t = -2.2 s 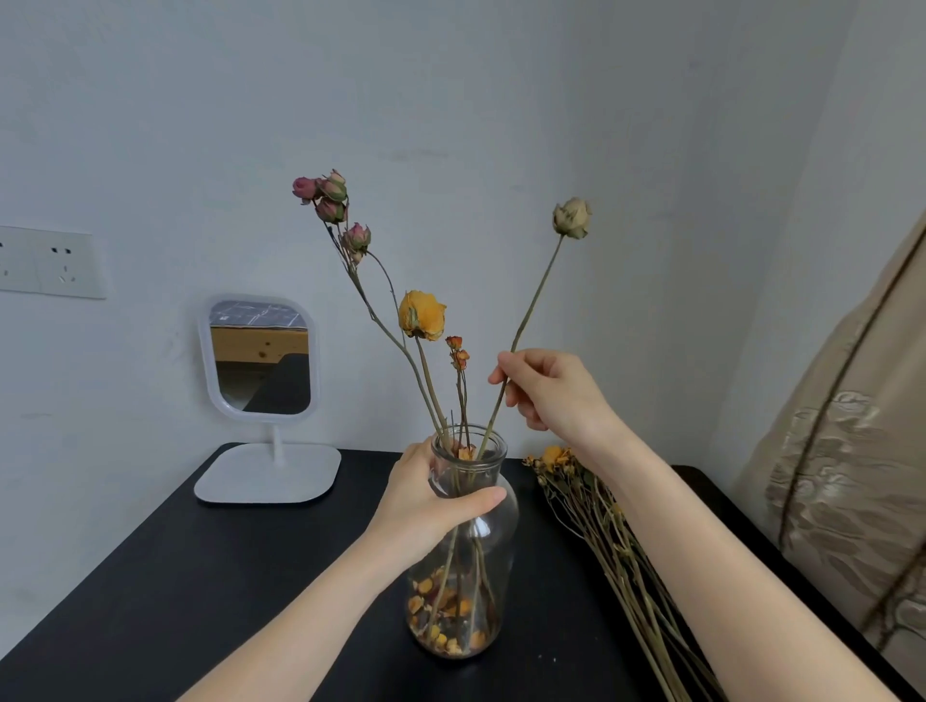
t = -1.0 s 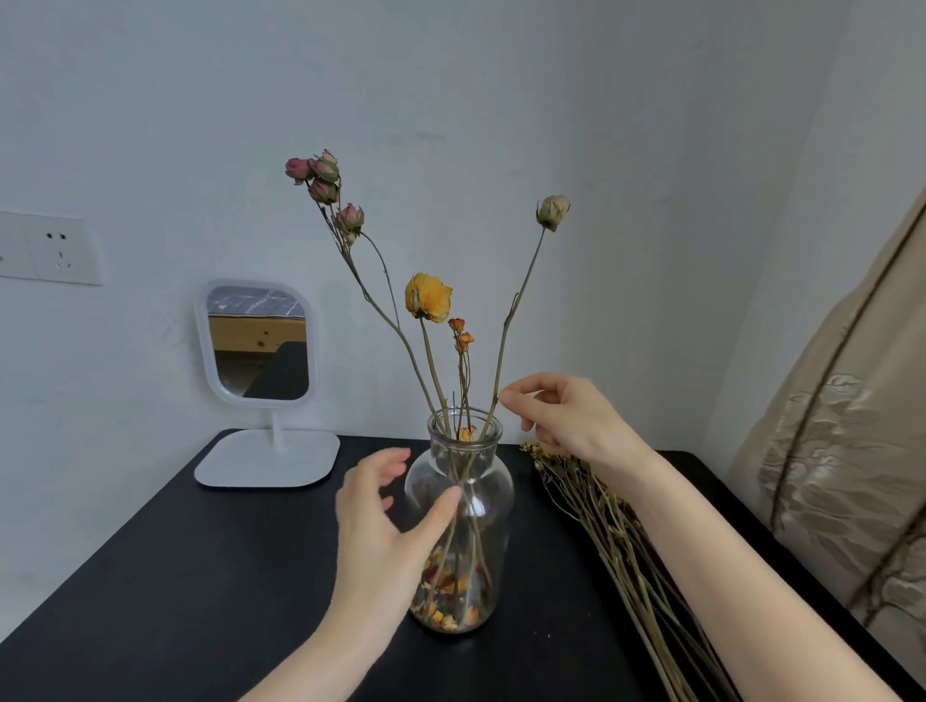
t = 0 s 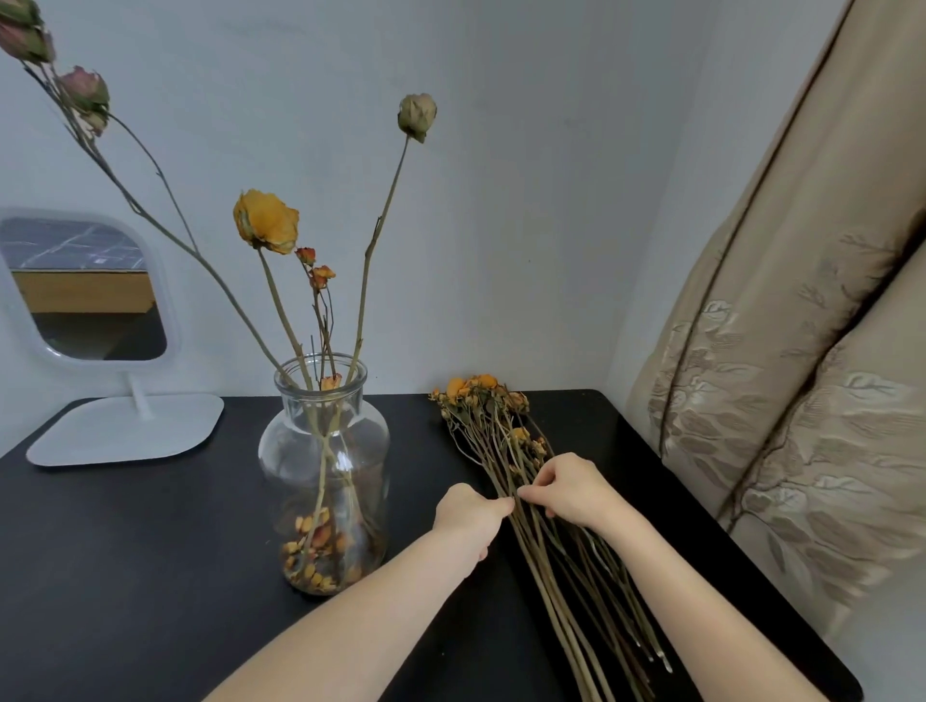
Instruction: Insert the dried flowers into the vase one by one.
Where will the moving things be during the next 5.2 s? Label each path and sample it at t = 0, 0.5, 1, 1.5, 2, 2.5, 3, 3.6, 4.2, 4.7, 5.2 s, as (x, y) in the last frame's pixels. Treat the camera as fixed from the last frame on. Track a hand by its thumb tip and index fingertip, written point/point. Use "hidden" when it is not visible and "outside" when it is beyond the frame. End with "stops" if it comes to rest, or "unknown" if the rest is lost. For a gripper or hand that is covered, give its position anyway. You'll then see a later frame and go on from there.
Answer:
medium orange-yellow dried rose: hidden hidden hidden hidden hidden (507, 493) (524, 497) (525, 425) (490, 358) (486, 368) (404, 152)
leafy pale yellow rose spray: (524, 495) (533, 486) (561, 490) (572, 491) (565, 492) (584, 487) (595, 481) (605, 436) (604, 378) (576, 423) (543, 278)
thin dark stem with small orange bud: hidden hidden hidden hidden hidden hidden hidden hidden (582, 386) (581, 373) (572, 439)
branched spray of greenish rosebuds: (517, 514) (516, 512) (512, 518) (511, 499) (498, 511) (460, 494) stops
left hand: (511, 499)/(497, 510) (517, 492)/(501, 504) (504, 504)/(486, 503) (505, 476)/(488, 482) (496, 494)/(485, 502) (499, 472)/(493, 486) (518, 487)/(509, 502) (523, 407)/(527, 434) (496, 339)/(497, 348) (491, 353)/(493, 362) (406, 137)/(430, 153)
right hand: (515, 487)/(527, 498) (520, 476)/(530, 490) (539, 455)/(543, 471) (549, 454)/(550, 466) (545, 457)/(546, 471) (562, 437)/(561, 453) (575, 433)/(575, 452) (592, 386)/(584, 405) (597, 340)/(587, 355) (569, 385)/(559, 401) (546, 248)/(528, 270)

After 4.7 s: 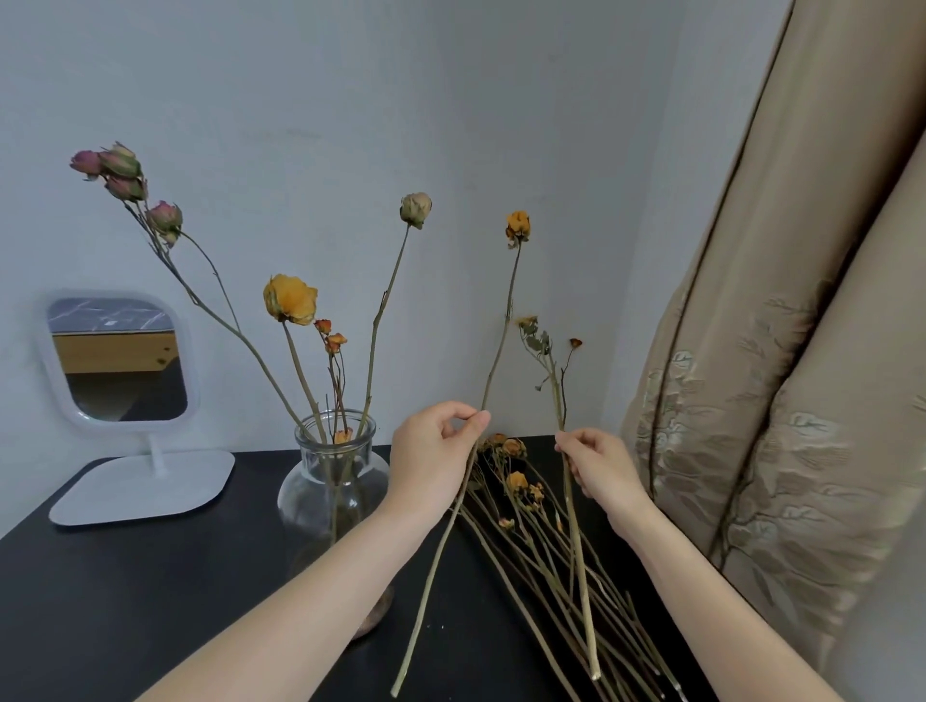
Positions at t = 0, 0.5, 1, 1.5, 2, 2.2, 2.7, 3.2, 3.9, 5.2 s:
clear glass vase: (331, 504) (331, 504) (331, 504) (331, 504) (331, 504) (331, 504) (331, 504) (331, 504) (331, 504) (358, 523)
medium orange-yellow dried rose: (480, 418) (407, 249) (280, 97) (337, 270) (286, 138) (272, 119) (330, 273) (345, 380) (379, 363) (379, 363)
leafy pale yellow rose spray: (566, 466) (526, 339) (479, 237) (478, 212) (473, 221) (473, 220) (471, 225) (483, 222) (500, 222) (553, 212)
thin dark stem with small orange bud: (566, 420) (559, 479) stops
left hand: (484, 405)/(487, 413) (409, 240)/(428, 251) (269, 90)/(301, 102) (332, 254)/(347, 273) (279, 126)/(310, 143) (262, 106)/(297, 129) (323, 253)/(334, 282) (343, 372)/(340, 403) (340, 487)/(298, 432) (393, 433)/(339, 418)
right hand: (558, 431)/(549, 446) (527, 315)/(513, 333) (483, 211)/(466, 236) (480, 197)/(461, 219) (473, 213)/(453, 232) (474, 215)/(454, 233) (470, 219)/(450, 237) (485, 218)/(465, 234) (491, 232)/(474, 246) (530, 227)/(510, 246)

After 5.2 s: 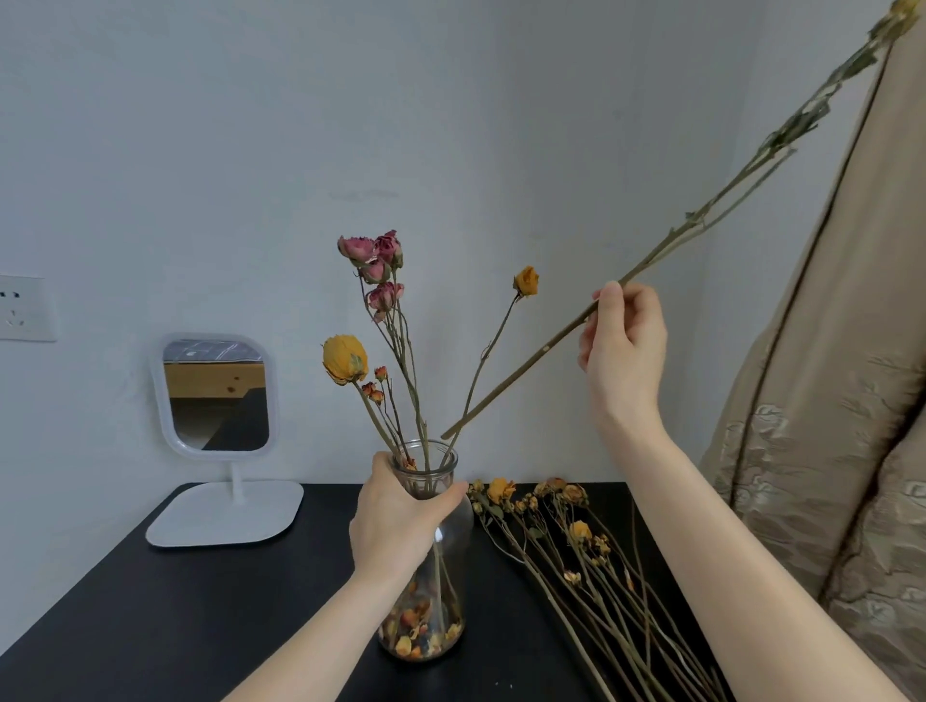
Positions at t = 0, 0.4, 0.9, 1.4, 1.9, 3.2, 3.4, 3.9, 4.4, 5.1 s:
leafy pale yellow rose spray: (637, 271) (514, 328) (464, 389) (478, 384) (480, 394) stops
thin dark stem with small orange bud: (634, 528) (634, 528) (634, 528) (634, 528) hidden (660, 462) (661, 456) (667, 455) (694, 446) (679, 384)
large golden dried rose: (566, 583) (566, 583) (566, 583) (566, 583) (566, 583) (566, 583) (595, 605) (596, 593) (606, 528) (666, 364)
left hand: (466, 478)/(414, 460) (468, 472)/(414, 461) (455, 498)/(432, 466) (461, 495)/(437, 458) (441, 515)/(395, 465) (549, 577)/(547, 585) (591, 581)/(581, 624) (588, 588)/(575, 597) (610, 509)/(614, 518) (677, 391)/(688, 404)
right hand: (611, 284)/(592, 302) (494, 343)/(487, 360) (461, 392)/(463, 395) (482, 366)/(483, 385) (515, 394)/(512, 390) (651, 473)/(648, 486) (651, 469)/(648, 484) (657, 477)/(652, 494) (676, 461)/(669, 481) (651, 393)/(641, 419)

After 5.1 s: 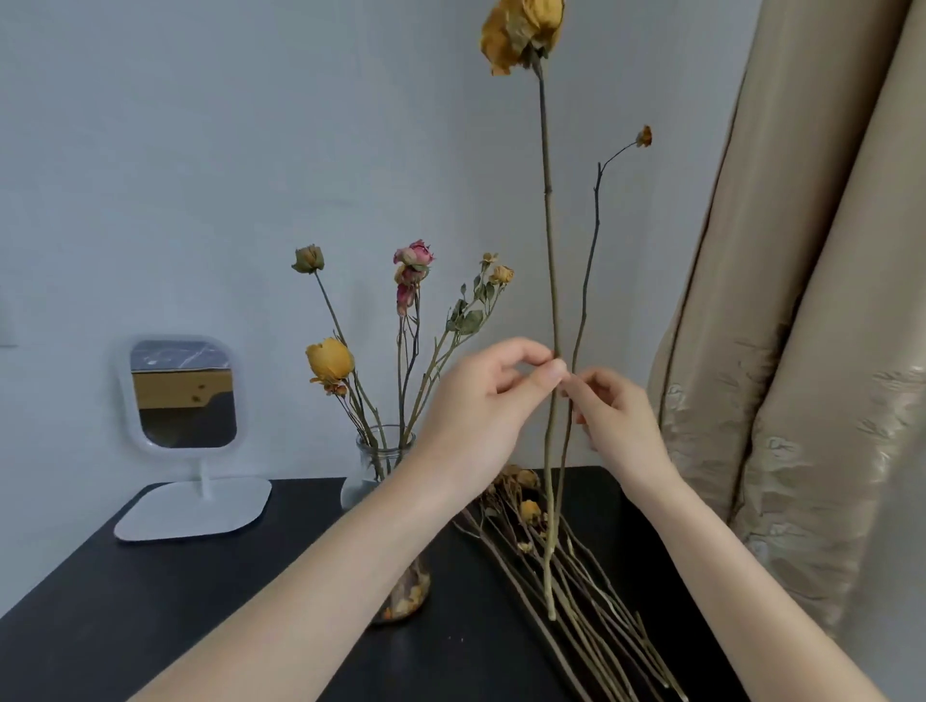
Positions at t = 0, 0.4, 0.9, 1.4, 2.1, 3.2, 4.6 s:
clear glass vase: (376, 485) (376, 485) (376, 485) (376, 485) (376, 485) (387, 532) (375, 527)
thin dark stem with small orange bud: (574, 359) (512, 284) (495, 209) (493, 216) (482, 288) (477, 278) (378, 378)
large golden dried rose: (556, 340) (359, 187) (327, 168) (353, 291) (389, 383) (292, 356) (292, 356)
left hand: (561, 360)/(572, 371) (376, 207)/(396, 230) (339, 178)/(357, 190) (363, 291)/(372, 305) (386, 416)/(389, 437) (422, 458)/(382, 441) (398, 474)/(383, 440)
right hand: (567, 372)/(559, 394) (503, 319)/(490, 343) (476, 262)/(464, 285) (474, 270)/(461, 293) (458, 336)/(448, 356) (462, 323)/(451, 336) (374, 374)/(379, 385)

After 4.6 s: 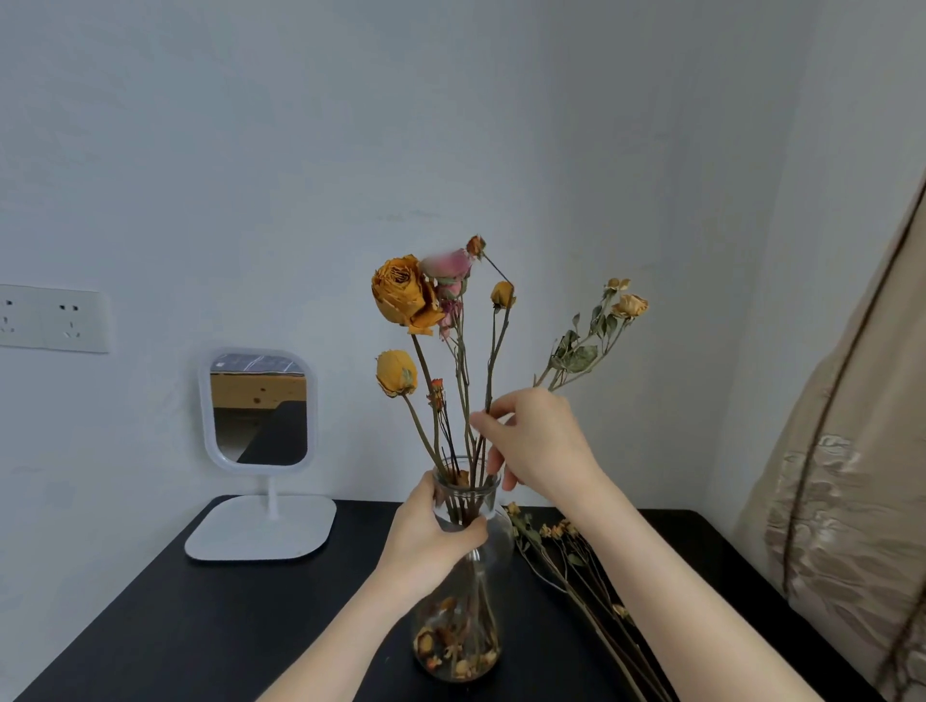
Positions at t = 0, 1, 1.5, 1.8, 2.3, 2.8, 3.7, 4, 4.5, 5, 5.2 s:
thin dark stem with small orange bud: (485, 417) (429, 343) stops
branched spray of greenish rosebuds: (579, 604) (579, 604) (579, 604) (579, 604) (616, 658) (619, 647) (618, 558) (642, 511) (633, 514) (662, 561) (656, 558)
long thin stem with small yellow rose: hidden hidden hidden hidden hidden hidden hidden (612, 496) (534, 484) (586, 665) (593, 672)
left hand: (489, 522)/(474, 481) (482, 509)/(460, 474) (485, 501)/(442, 461) (477, 510)/(459, 476) (495, 512)/(468, 475) (491, 510)/(468, 476) (487, 507)/(459, 471) (487, 507)/(458, 469) (484, 562)/(454, 532) (611, 659)/(586, 675) (597, 654)/(587, 668)
right hand: (471, 407)/(473, 419) (549, 476)/(549, 482) (605, 580)/(604, 585) (608, 626)/(610, 621) (604, 658)/(614, 658) (605, 640)/(610, 658) (619, 543)/(600, 569) (638, 493)/(617, 513) (630, 506)/(610, 533) (657, 546)/(635, 568) (652, 548)/(629, 564)

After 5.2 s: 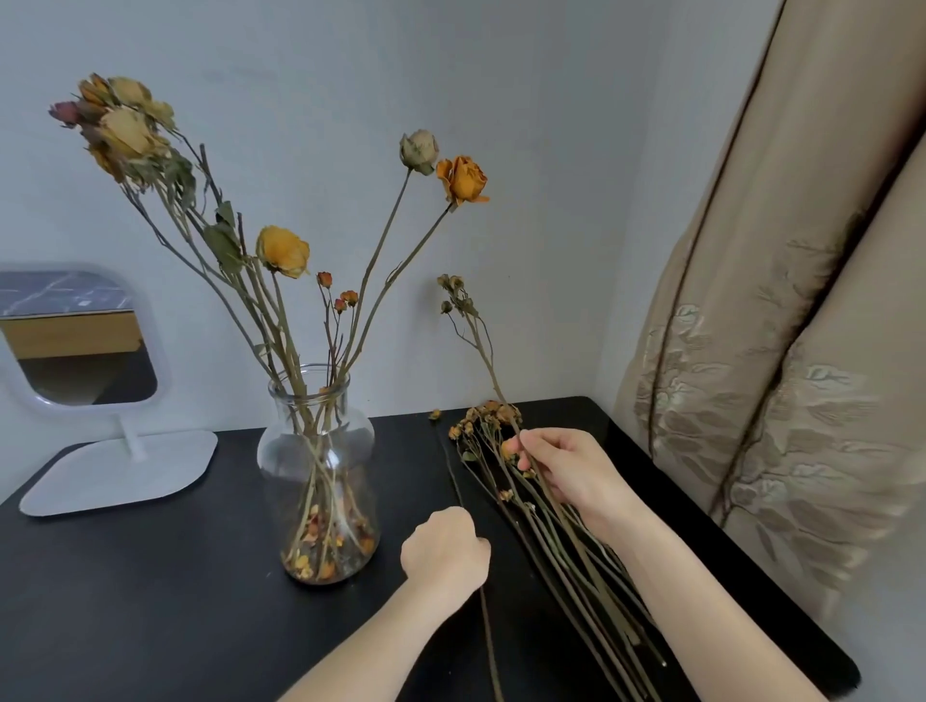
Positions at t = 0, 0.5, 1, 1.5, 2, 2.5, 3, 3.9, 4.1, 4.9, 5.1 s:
clear glass vase: (321, 476) (321, 476) (321, 476) (321, 476) (321, 476) (321, 476) (321, 476) (321, 476) (321, 476) (292, 516) (291, 513)
branched spray of greenish rosebuds: (521, 439) (537, 409) (560, 337) (542, 188) (332, 100) (265, 189) (246, 246) (252, 274) stops
long thin stem with small yellow rose: (475, 547) (462, 511) (434, 473) (346, 241) (230, 224) (229, 244) (233, 270) (249, 273) (253, 280) (178, 208) (145, 119)
left hand: (479, 532)/(468, 545) (461, 504)/(458, 533) (429, 466)/(432, 484) (342, 346)/(352, 362) (231, 317)/(238, 320) (228, 345)/(234, 350) (237, 372)/(236, 385) (253, 391)/(253, 398) (257, 401)/(262, 410) (197, 317)/(203, 317) (151, 183)/(153, 189)
right hand: (523, 431)/(502, 448) (540, 400)/(521, 423) (568, 332)/(539, 341) (525, 252)/(498, 258) (358, 212)/(342, 227) (321, 264)/(321, 285) (305, 293)/(318, 315) (370, 398)/(393, 382) (306, 442)/(346, 380) (244, 436)/(308, 397) (236, 446)/(290, 406)

